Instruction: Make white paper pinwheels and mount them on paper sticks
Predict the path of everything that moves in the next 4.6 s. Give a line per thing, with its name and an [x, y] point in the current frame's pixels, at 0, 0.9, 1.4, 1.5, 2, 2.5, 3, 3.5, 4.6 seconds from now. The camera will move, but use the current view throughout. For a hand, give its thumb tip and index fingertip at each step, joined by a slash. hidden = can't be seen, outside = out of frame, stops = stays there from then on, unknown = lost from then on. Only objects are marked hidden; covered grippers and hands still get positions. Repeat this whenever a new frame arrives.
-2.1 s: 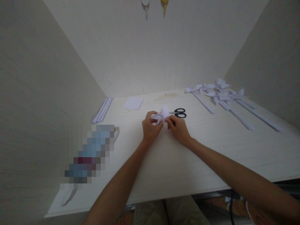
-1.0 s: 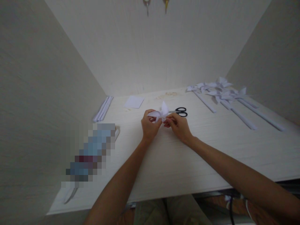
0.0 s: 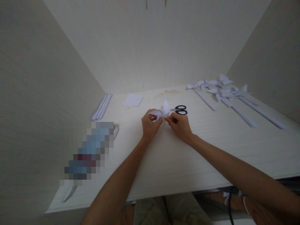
left hand: [162, 118]/[159, 113] [162, 117]/[160, 121] [159, 116]/[158, 119] [160, 116]/[158, 119] [161, 116]/[159, 119] [162, 116]/[160, 119] [162, 116]/[161, 119] [159, 115]/[158, 119] [157, 115]/[160, 115]
right hand: [165, 118]/[169, 123] [166, 117]/[168, 120] [165, 120]/[163, 120] stops

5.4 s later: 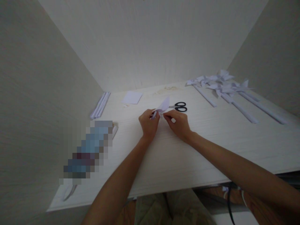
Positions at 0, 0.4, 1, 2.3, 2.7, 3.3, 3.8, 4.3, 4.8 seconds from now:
right hand: [165, 116]/[163, 117] [165, 115]/[164, 116] [164, 115]/[165, 118] [164, 116]/[166, 119] [165, 115]/[168, 119] [165, 115]/[167, 119] [165, 115]/[167, 119] [166, 115]/[167, 118] [166, 114]/[170, 119]

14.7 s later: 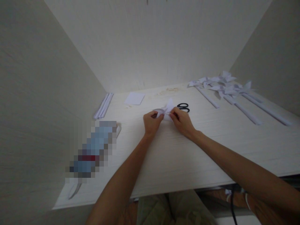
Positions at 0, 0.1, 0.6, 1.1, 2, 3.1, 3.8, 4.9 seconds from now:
right hand: [171, 114]/[173, 118] [171, 114]/[173, 118] [171, 113]/[173, 116] [169, 114]/[170, 117] [169, 115]/[172, 121] [167, 117]/[172, 123] stops

